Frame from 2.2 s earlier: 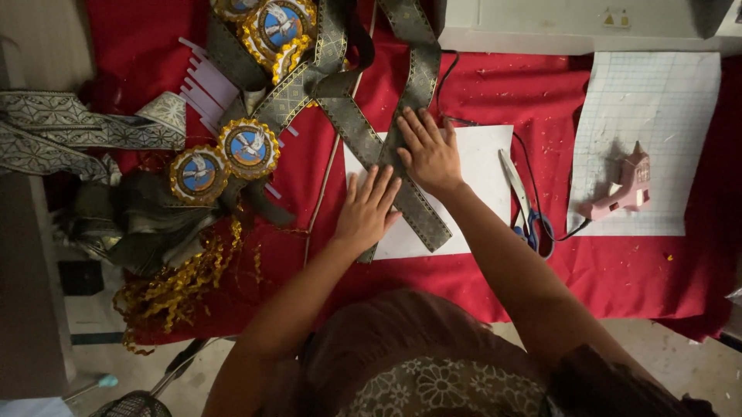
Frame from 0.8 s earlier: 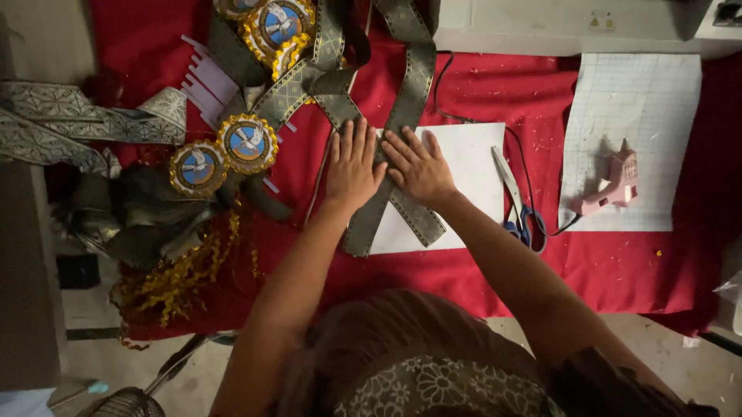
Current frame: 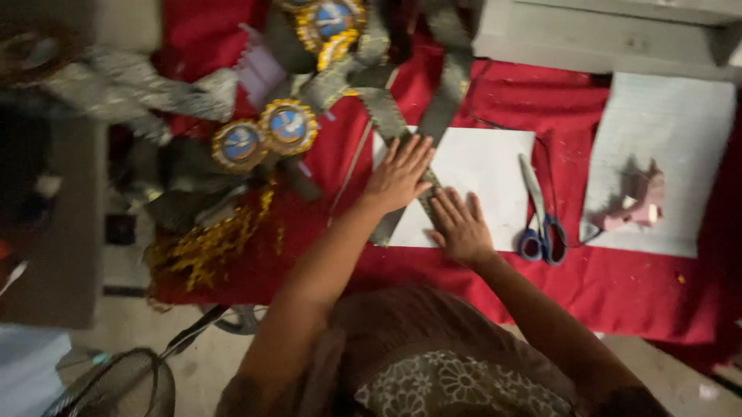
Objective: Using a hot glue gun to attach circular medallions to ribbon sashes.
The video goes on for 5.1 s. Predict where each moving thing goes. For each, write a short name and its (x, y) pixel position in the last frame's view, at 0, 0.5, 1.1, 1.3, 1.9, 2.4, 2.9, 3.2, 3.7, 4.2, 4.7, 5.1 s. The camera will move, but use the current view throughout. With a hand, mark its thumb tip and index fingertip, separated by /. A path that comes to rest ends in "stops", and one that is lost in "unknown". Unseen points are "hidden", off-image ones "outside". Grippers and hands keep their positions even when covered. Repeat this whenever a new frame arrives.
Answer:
ribbon sash with attached medallion: (289, 126) (289, 126) (289, 126) (289, 126) (289, 126) (289, 126) (295, 118) (301, 120) (277, 39) (64, 3) (147, 97) (181, 137)
left hand: (431, 184)/(431, 147) (422, 198)/(424, 160) (380, 207)/(374, 197) (381, 206)/(374, 195) (376, 212)/(363, 201) (322, 151)/(317, 153) (283, 109)/(267, 98) (290, 119)/(275, 87) (240, 47)/(228, 13) outside outside (122, 127)/(120, 117)
right hand: (429, 233)/(435, 198) (428, 228)/(432, 197) (435, 241)/(436, 223) (433, 243)/(436, 222) (408, 178)/(408, 150) (407, 178)/(408, 145) (468, 180)/(471, 164) stops

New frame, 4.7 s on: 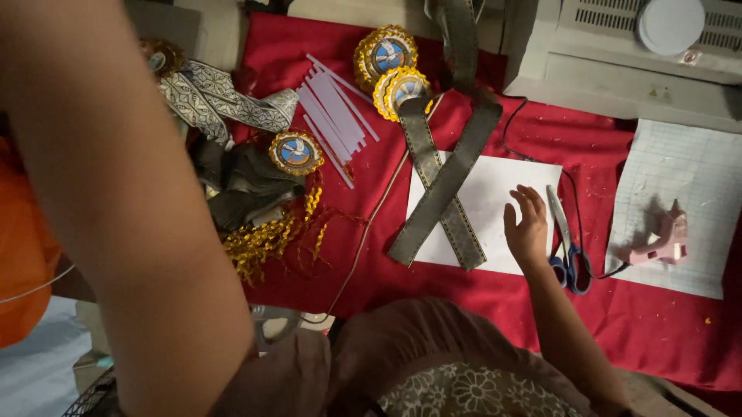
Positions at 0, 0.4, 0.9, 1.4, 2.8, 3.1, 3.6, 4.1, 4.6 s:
ribbon sash with attached medallion: (240, 106) (254, 144) (278, 213) (262, 207) stops
gold-rimmed blue dove medallion: (402, 94) (402, 94) (402, 94) (384, 69) (371, 125) (459, 181) (463, 208) (460, 178) (461, 174)
left hand: (167, 18)/(161, 4) (217, 129)/(214, 121) (265, 177)/(254, 173) (373, 72)/(359, 64) (333, 128)/(330, 121) (429, 170)/(428, 155) (433, 201)/(432, 198) (430, 170)/(429, 167) (432, 167)/(429, 163)
right hand: (508, 205)/(512, 194) (503, 205)/(507, 194) (497, 207)/(499, 196) (504, 210)/(507, 198) (484, 197)/(480, 188) (481, 191)/(474, 187) (477, 213)/(478, 213) (474, 182)/(475, 182) (473, 178)/(474, 179)

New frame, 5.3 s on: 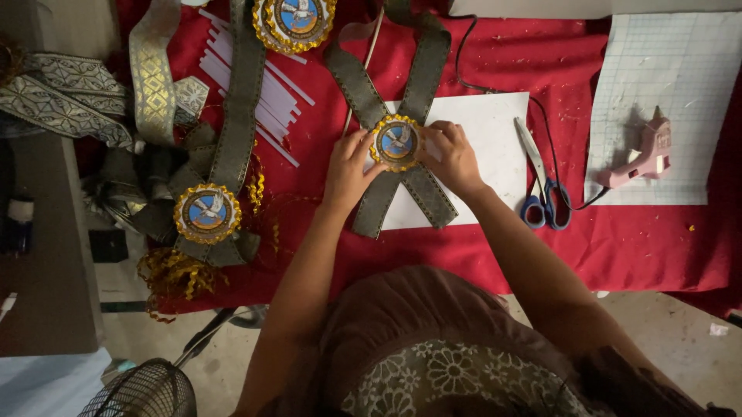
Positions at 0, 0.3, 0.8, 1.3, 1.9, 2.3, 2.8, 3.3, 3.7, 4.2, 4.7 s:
left hand: (385, 166)/(371, 136) (385, 168)/(372, 135) (385, 168)/(371, 135) (384, 168)/(370, 135) (383, 171)/(371, 139) (383, 174)/(372, 142) (382, 172)/(371, 140) (383, 169)/(373, 131) (382, 160)/(381, 142) (393, 161)/(394, 144) (400, 168)/(396, 140)
right hand: (419, 156)/(423, 131) (417, 159)/(421, 132) (415, 161)/(420, 132) (416, 160)/(418, 133) (417, 165)/(420, 137) (417, 165)/(421, 140) (417, 163)/(420, 136) (414, 163)/(419, 133) (415, 162)/(419, 134) (420, 164)/(422, 134) (597, 198)/(603, 200)

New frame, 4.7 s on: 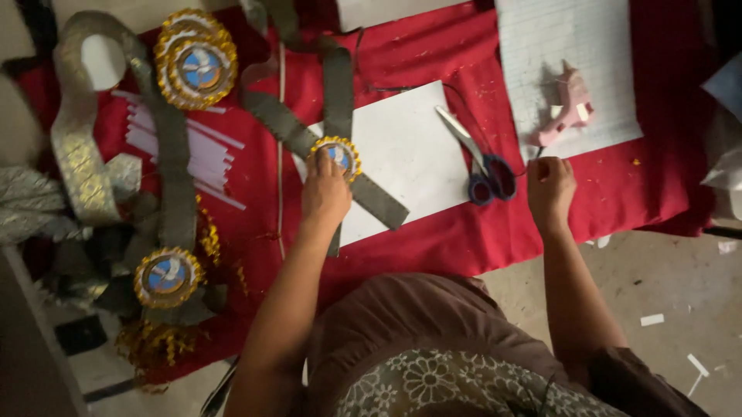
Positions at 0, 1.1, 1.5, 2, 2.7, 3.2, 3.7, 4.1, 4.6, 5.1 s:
gold-rimmed blue dove medallion: (334, 160) (330, 166) (327, 168) (324, 168) (310, 164) (238, 202) (301, 219) (315, 216) stops
pink hot glue gun: (572, 102) (593, 80) (477, 110) (377, 115) (372, 117) (342, 126) (337, 124) (338, 121) (339, 120) (345, 123)
left hand: (342, 184)/(330, 159) (359, 189)/(326, 161) (360, 183)/(327, 164) (353, 179)/(331, 170) (314, 181)/(310, 187) (207, 228)/(219, 215) (286, 230)/(296, 219) (298, 230)/(309, 222) stops
right hand: (535, 161)/(541, 161) (565, 102)/(585, 85) (482, 126)/(474, 117) (382, 123)/(376, 120) (376, 122)/(376, 121) (346, 131)/(351, 131) (343, 131)/(351, 130) (340, 129)/(353, 128) (343, 129)/(354, 128) (348, 132)/(361, 134)

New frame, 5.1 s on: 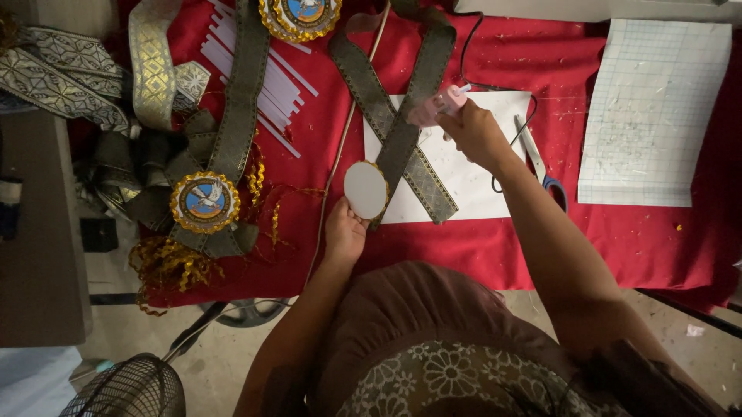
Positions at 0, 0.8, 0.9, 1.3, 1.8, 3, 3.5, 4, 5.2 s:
pink hot glue gun: (441, 107) (450, 121) (449, 118) (438, 104) (450, 121) (430, 142) (415, 126) (411, 119) (433, 103)
right hand: (441, 117)/(450, 123) (454, 129)/(462, 134) (452, 126)/(460, 130) (440, 113)/(449, 118) (454, 131)/(459, 135) (435, 149)/(446, 152) (418, 134)/(435, 140) (415, 128)/(428, 128) (439, 110)/(443, 113)

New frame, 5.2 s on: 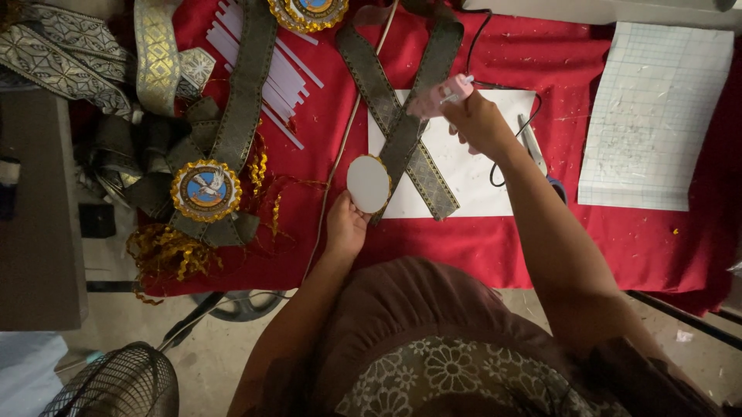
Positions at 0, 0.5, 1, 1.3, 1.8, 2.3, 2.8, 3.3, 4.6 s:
gold-rimmed blue dove medallion: (369, 183) (369, 184) (368, 184) (368, 183) (363, 183) (367, 151) (454, 182) (450, 181) (420, 135)
pink hot glue gun: (443, 98) (436, 113) (436, 109) (432, 102) (572, 119) (642, 149) (654, 147) stops
left hand: (346, 191)/(356, 192) (346, 191)/(358, 191) (344, 191)/(358, 188) (345, 192)/(356, 191) (343, 192)/(354, 184) (339, 171)/(354, 161) (432, 207)/(430, 194) (399, 196)/(394, 192) (398, 139)/(391, 129)
right hand: (447, 106)/(450, 110) (436, 128)/(453, 120) (437, 121)/(449, 117) (435, 111)/(445, 111) (597, 120)/(561, 108) (661, 153)/(633, 153) (489, 190)/(470, 198) (474, 186)/(470, 192) (445, 134)/(445, 119)

